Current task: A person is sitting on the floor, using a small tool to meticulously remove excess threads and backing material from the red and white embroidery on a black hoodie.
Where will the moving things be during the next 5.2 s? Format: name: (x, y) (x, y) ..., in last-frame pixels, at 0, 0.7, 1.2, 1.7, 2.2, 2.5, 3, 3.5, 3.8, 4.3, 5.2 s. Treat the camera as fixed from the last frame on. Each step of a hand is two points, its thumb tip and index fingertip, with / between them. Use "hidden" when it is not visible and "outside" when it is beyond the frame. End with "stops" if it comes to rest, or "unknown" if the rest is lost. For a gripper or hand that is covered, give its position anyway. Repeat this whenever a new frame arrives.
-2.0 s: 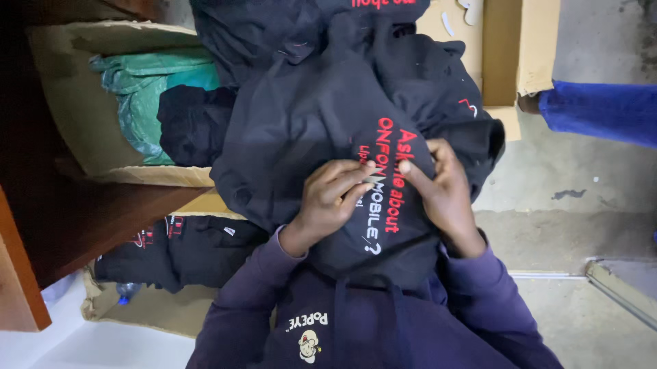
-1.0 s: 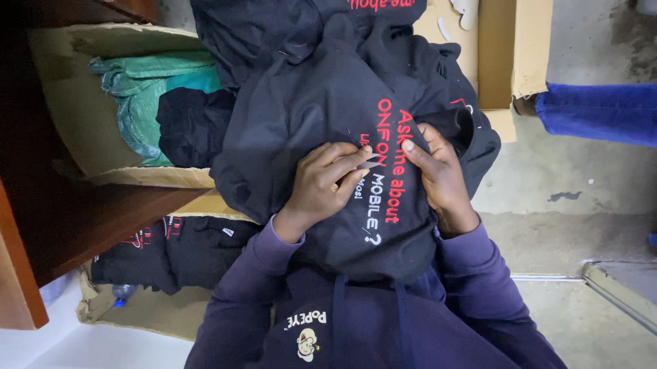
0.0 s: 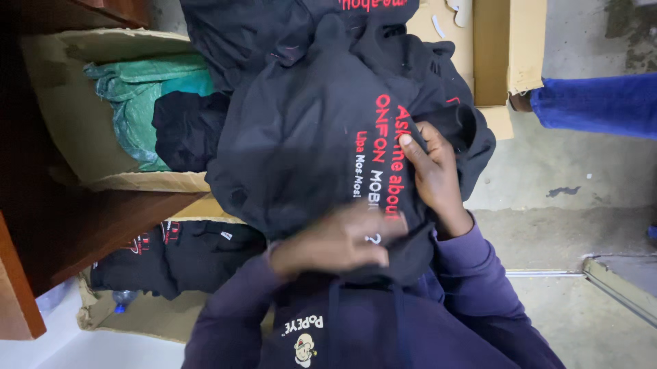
small thread snips: (374, 239) (358, 271) (348, 296) (354, 246) (361, 197) (358, 189) (360, 189) (357, 185) stops
left hand: (392, 268)/(405, 232) (359, 262)/(387, 273) (368, 298)/(369, 288) (388, 292)/(392, 274) (364, 208)/(366, 175) (360, 202)/(365, 181) (358, 201)/(364, 182) (352, 195)/(358, 181) (354, 192)/(364, 178) stops
right hand: (406, 141)/(406, 150) (436, 91)/(424, 112) (428, 140)/(418, 137) (395, 180)/(391, 181) (405, 159)/(395, 142) (409, 162)/(396, 150) (409, 162)/(397, 152) (411, 163)/(399, 154) (405, 165)/(394, 150) (405, 162)/(393, 150) (400, 164)/(392, 144)

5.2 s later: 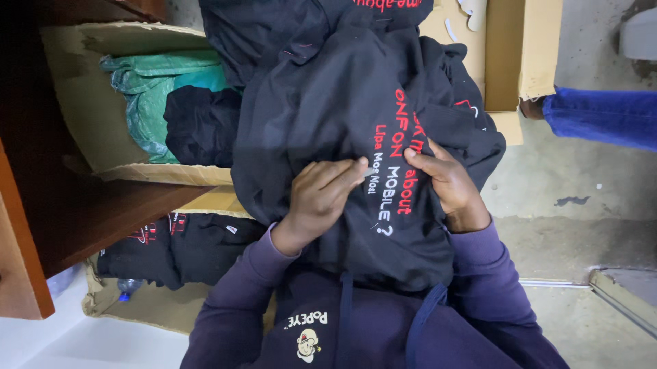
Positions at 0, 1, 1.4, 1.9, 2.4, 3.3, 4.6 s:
left hand: (360, 183)/(369, 170) (362, 182)/(369, 168) (372, 190)/(376, 168) (369, 188)/(372, 167) (370, 186)/(374, 167) (366, 182)/(368, 169) (366, 182)/(369, 165)

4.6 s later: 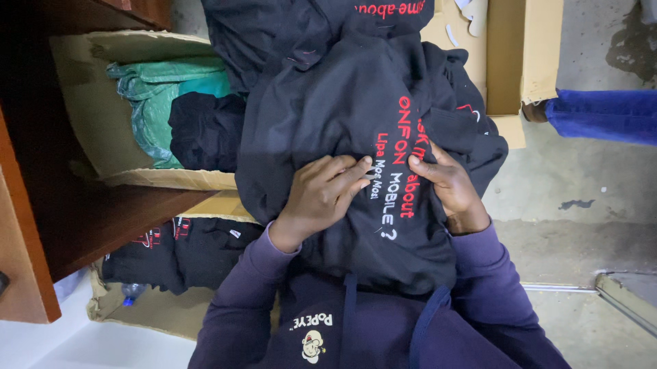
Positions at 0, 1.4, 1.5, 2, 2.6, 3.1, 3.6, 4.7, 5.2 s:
black embroidered garment: (356, 151) (359, 152) (359, 152) (358, 151) (358, 149) (359, 155) (363, 147) (369, 153) (376, 151)
small thread snips: (370, 175) (372, 172) (370, 171) (372, 172) (371, 169) (388, 251) (397, 248) (330, 207) (310, 173)
left hand: (369, 185)/(372, 168) (369, 183)/(373, 168) (367, 182)/(372, 166) (375, 182)/(376, 167) (370, 176)/(372, 164) (383, 252)/(395, 248) (408, 272)/(423, 229) (339, 198)/(349, 193) (402, 216)/(422, 215)
right hand: (414, 164)/(410, 137) (407, 164)/(403, 137) (408, 164)/(404, 136) (409, 166)/(404, 140) (415, 162)/(412, 138) (415, 156)/(409, 139) (430, 121)/(442, 105) (443, 186)/(427, 173) (440, 193)/(425, 188)

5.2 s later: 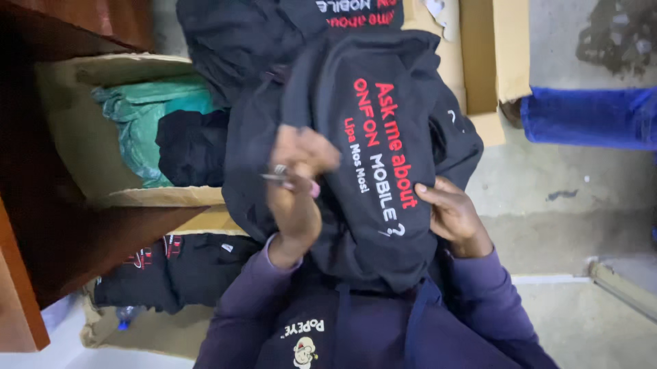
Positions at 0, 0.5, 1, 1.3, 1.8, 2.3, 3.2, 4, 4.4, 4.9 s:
small thread snips: (289, 180) (381, 234) (353, 206) (350, 206) (350, 206) (353, 206) stops
left hand: (381, 215)/(401, 213) (382, 236)/(402, 218) (352, 219)/(358, 196) (348, 218)/(358, 195) (347, 218)/(360, 194) (357, 217)/(364, 194) (359, 212)/(362, 193) (360, 213)/(366, 193) (359, 211)/(364, 197) (360, 213)/(362, 198)
right hand: (418, 192)/(404, 188) (390, 184)/(388, 187) (411, 188)/(394, 178) (410, 189)/(393, 179) (411, 191)/(392, 179) (410, 193)/(392, 181) stops

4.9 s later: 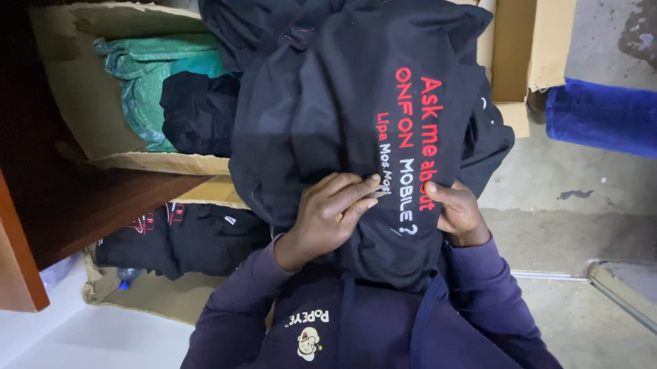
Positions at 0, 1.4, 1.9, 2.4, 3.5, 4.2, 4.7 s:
black embroidered garment: (362, 144) (371, 159) (372, 152) (386, 151) hidden hidden hidden
small thread snips: (376, 194) (305, 82) (285, 3) outside (220, 305) (340, 241) (388, 215)
black embroidered garment: (275, 16) (275, 16) outside outside (418, 128) (358, 143) (354, 147)
left hand: (378, 204)/(382, 189) (314, 86)/(297, 55) (307, 2)/outside outside (274, 315)/(270, 282) (342, 194)/(333, 193) (376, 234)/(404, 196)
right hand: (429, 190)/(412, 168) (424, 196)/(425, 222) (458, 191)/(478, 195) (374, 148)/(376, 105) (629, 105)/outside (393, 183)/(406, 181) (405, 211)/(412, 192)

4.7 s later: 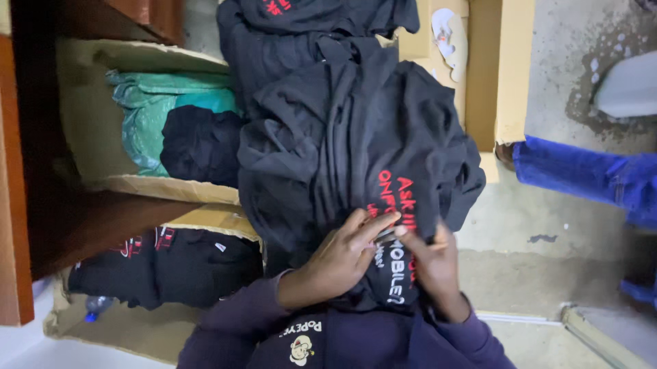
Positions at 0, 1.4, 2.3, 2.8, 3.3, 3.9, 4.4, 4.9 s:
small thread snips: (384, 235) (387, 196) stops
black embroidered garment: (357, 174) (369, 168) stops
left hand: (372, 252)/(398, 218) (387, 207)/(391, 189) (392, 203)/(397, 192) (388, 206)/(391, 195) (390, 206)/(394, 193) (388, 206)/(394, 193) (390, 208)/(394, 197) (386, 204)/(394, 196)
right hand: (397, 234)/(403, 218) (412, 190)/(417, 167) (408, 188)/(411, 168) stops

